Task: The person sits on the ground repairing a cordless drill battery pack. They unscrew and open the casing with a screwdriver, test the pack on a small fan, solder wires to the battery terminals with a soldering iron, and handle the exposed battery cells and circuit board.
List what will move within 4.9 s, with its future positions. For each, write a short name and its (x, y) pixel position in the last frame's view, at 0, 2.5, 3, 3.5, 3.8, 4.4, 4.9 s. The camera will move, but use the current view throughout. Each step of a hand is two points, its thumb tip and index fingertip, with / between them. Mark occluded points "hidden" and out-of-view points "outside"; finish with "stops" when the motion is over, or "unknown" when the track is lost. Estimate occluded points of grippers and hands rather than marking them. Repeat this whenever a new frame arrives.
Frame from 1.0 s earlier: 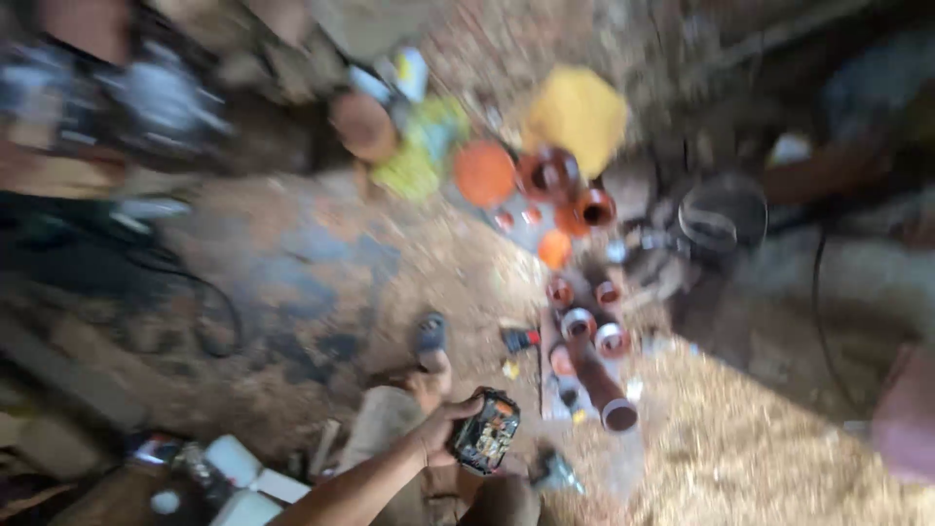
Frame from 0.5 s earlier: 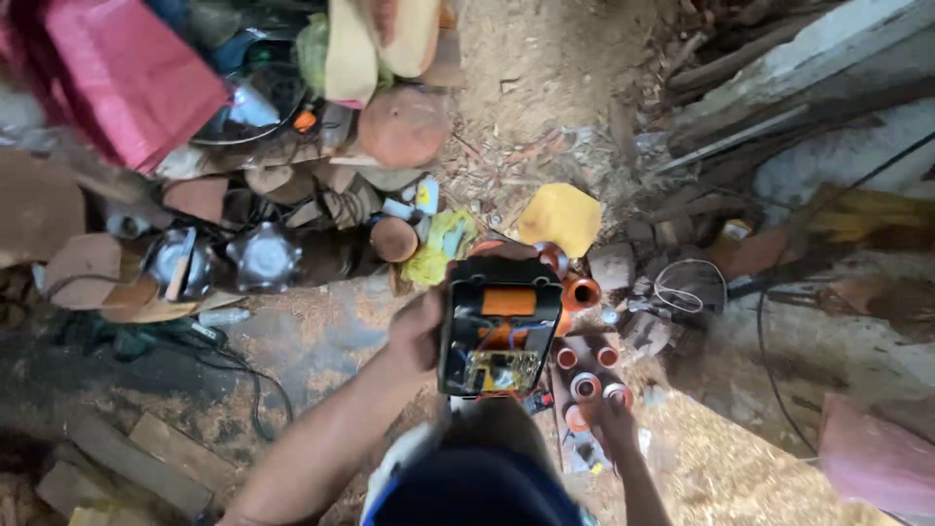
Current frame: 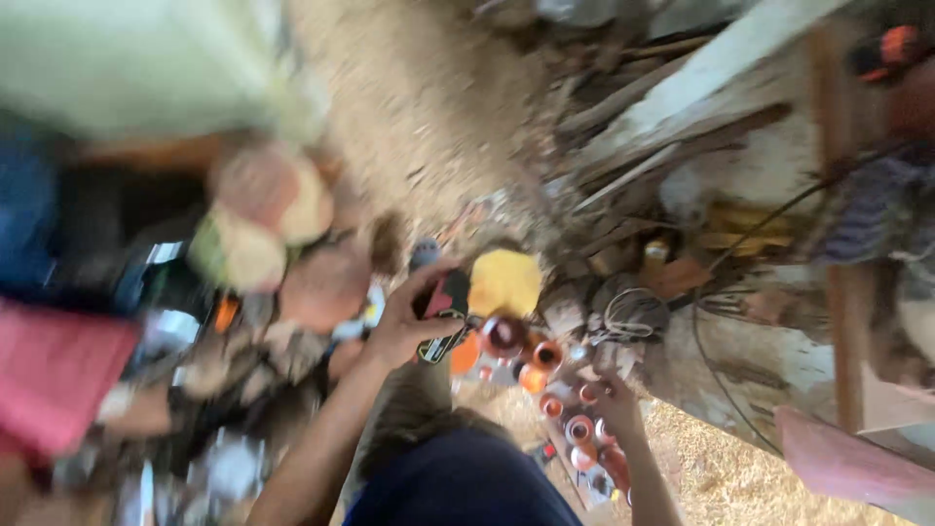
black and red battery casing shell: (443, 314) outside outside outside outside outside outside
left hand: (457, 332)/(460, 267) outside outside outside outside outside outside
right hand: (594, 385)/(594, 374) outside outside outside outside outside outside

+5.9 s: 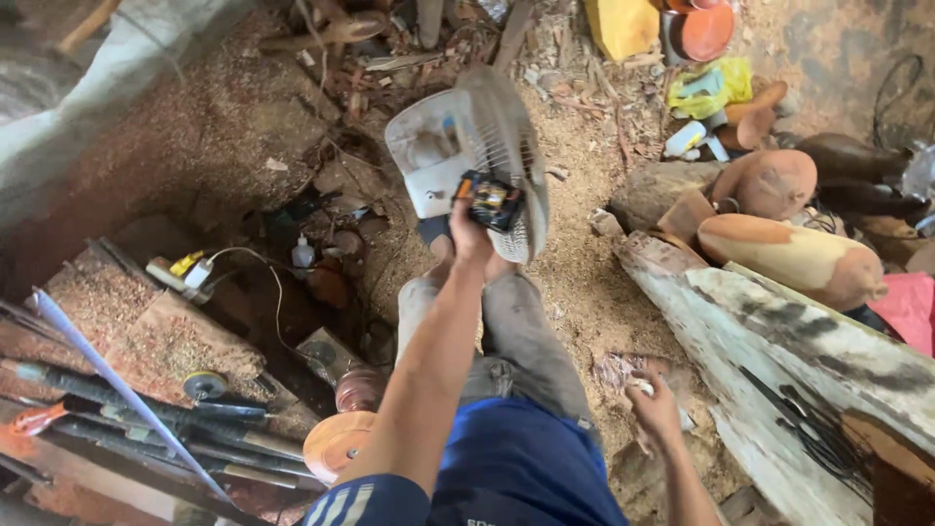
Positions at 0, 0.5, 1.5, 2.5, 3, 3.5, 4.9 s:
orange battery cell block with circuit board: (488, 199) (482, 186) (481, 188) (482, 176) (445, 197) hidden (883, 206)
black and red battery casing shell: (488, 203) (482, 189) (481, 191) (481, 179) (443, 198) hidden (880, 210)
stars-and-stripes screwdriver: (641, 390) (622, 345) (621, 346) (639, 385) outside outside hidden
left hand: (466, 197)/(479, 182) (459, 189)/(468, 178) (457, 187)/(460, 181) (458, 171)/(470, 163) (428, 175)/(442, 160) unknown
right hand: (627, 389)/(632, 375) (609, 347)/(613, 330) (606, 347)/(609, 329) (626, 384)/(633, 373) outside outside (781, 515)/(785, 494)

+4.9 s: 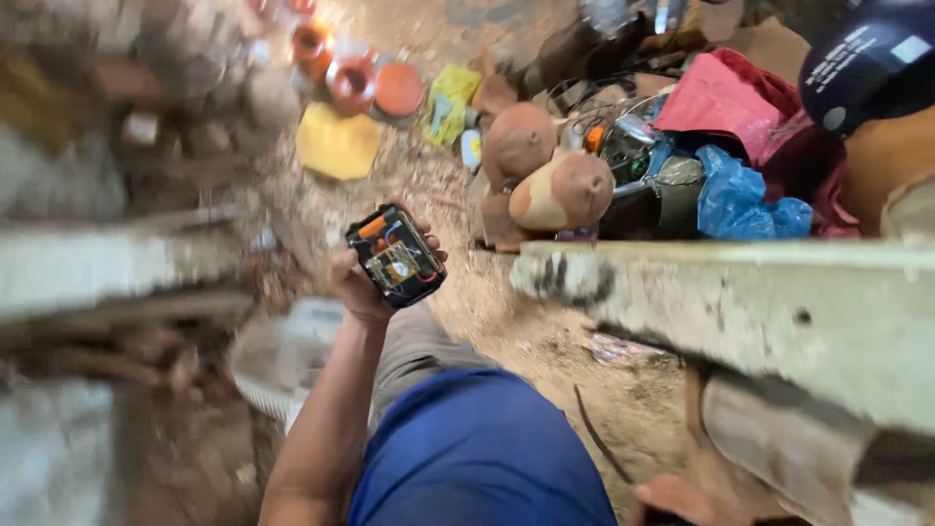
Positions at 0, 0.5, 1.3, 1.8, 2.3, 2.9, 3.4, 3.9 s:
orange battery cell block with circuit board: (394, 256) (330, 29) outside outside outside outside outside outside
black and red battery casing shell: (396, 259) (323, 30) outside outside outside outside outside outside
stars-and-stripes screwdriver: hidden (472, 206) outside outside outside outside outside outside
left hand: (347, 257)/(398, 202) (278, 3)/outside outside outside outside outside outside outside
right hand: (624, 481)/(626, 448) (459, 190)/(475, 163) outside outside unknown

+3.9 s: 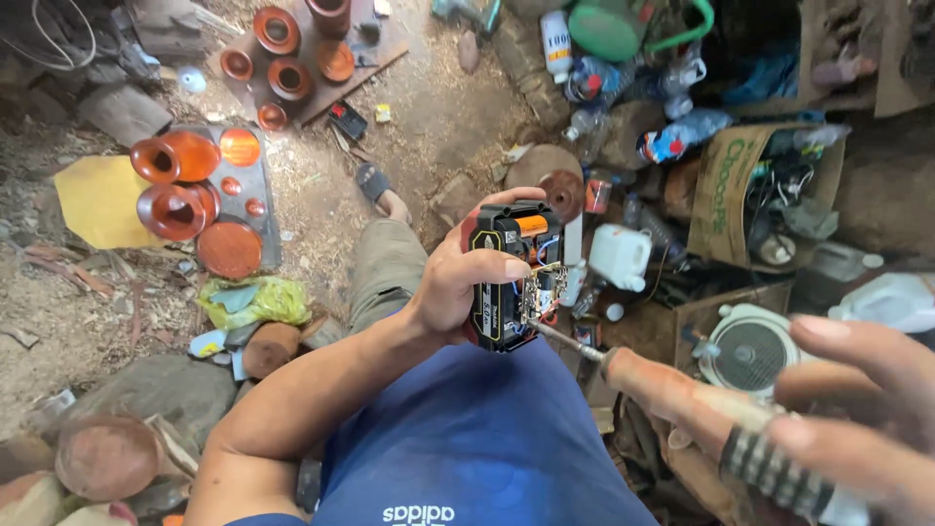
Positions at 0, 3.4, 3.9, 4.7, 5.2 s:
orange battery cell block with circuit board: (532, 272) (367, 145) (371, 155) (368, 148) (366, 149)
black and red battery casing shell: (507, 278) (367, 149) stops
stars-and-stripes screwdriver: (694, 413) (442, 90) (428, 114) (407, 119) (406, 126)
left hand: (514, 268)/(542, 193) (365, 158)/(344, 121) (383, 163)/(344, 141) (365, 161)/(342, 123) (361, 160)/(340, 123)
right hand: (798, 443)/(795, 353) (444, 81)/(447, 66) (444, 121)/(437, 100) (418, 130)/(399, 102) (432, 138)/(403, 121)

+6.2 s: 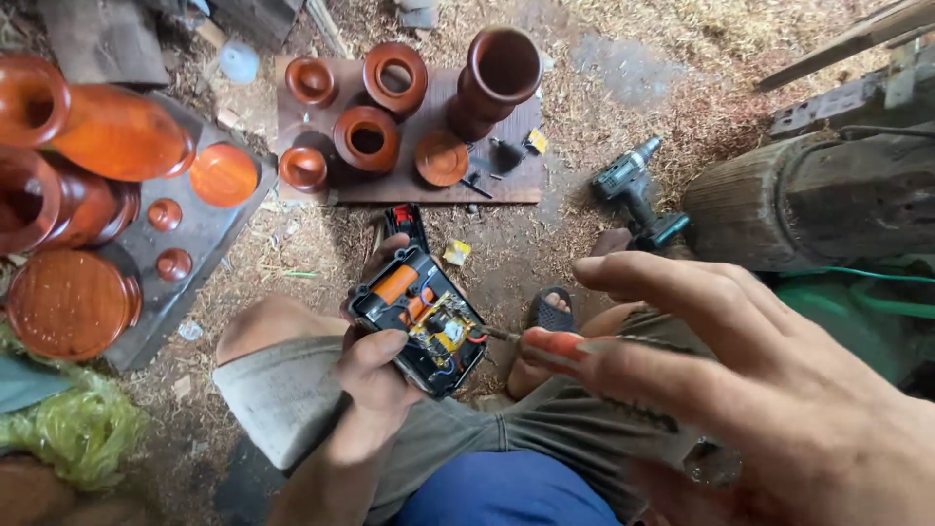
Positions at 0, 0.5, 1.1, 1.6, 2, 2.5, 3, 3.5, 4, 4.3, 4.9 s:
orange battery cell block with circuit board: (422, 319) (421, 323) (420, 313) (396, 309) (375, 330) (447, 206) (468, 190) (483, 194) (466, 206) (492, 199) (508, 197)
black and red battery casing shell: (418, 324) (417, 329) (416, 320) (394, 313) (371, 332) (445, 207) (465, 192) (476, 198) (463, 209) (483, 204) (499, 192)
stars-and-stripes screwdriver: (584, 359) (577, 339) (504, 310) hidden hidden hidden (535, 173) stops
left hand: (391, 340)/(404, 236) (389, 343)/(406, 239) (386, 331)/(404, 234) (366, 316)/(383, 249) (359, 291)/(392, 288) (425, 203)/(443, 183) (458, 188)/(453, 165) (484, 194)/(466, 171) (459, 201)/(452, 181) (489, 197)/(474, 178) (511, 188)/(492, 171)
right hand: (626, 472)/(580, 342) (658, 372)/(641, 314) (494, 326)/(498, 306) (535, 196)/(532, 192) (497, 192)/(499, 188) (520, 211)/(525, 211) (518, 209)/(518, 199) (515, 212)/(516, 203) (509, 178)/(509, 174) (508, 223)/(506, 185) (519, 223)/(521, 199)

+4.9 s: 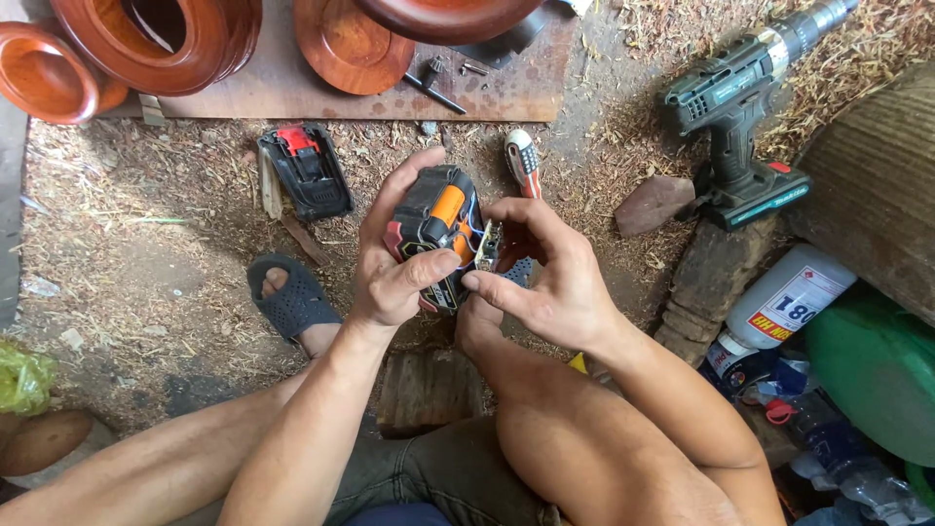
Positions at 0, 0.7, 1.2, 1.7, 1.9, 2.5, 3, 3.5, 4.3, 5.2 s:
orange battery cell block with circuit board: (456, 234) (471, 237) (479, 233) (497, 255) (501, 250) (556, 221) (579, 209) outside outside outside
black and red battery casing shell: (432, 240) (450, 244) (448, 243) (447, 276) (432, 266) (416, 251) (429, 214) (419, 216) (399, 218) (399, 218)
left hand: (449, 262)/(435, 152) (448, 233)/(466, 151) (442, 211)/(441, 149) (481, 264)/(423, 173) (459, 256)/(423, 162) (434, 236)/(400, 156) (417, 191)/(416, 161) outside/(455, 379) outside outside/(502, 489)
right hand: (469, 287)/(488, 217) (493, 277)/(509, 212) (490, 291)/(494, 204) (517, 294)/(507, 223) (529, 292)/(522, 220) (572, 254)/(561, 172) (549, 255)/(676, 184) unknown

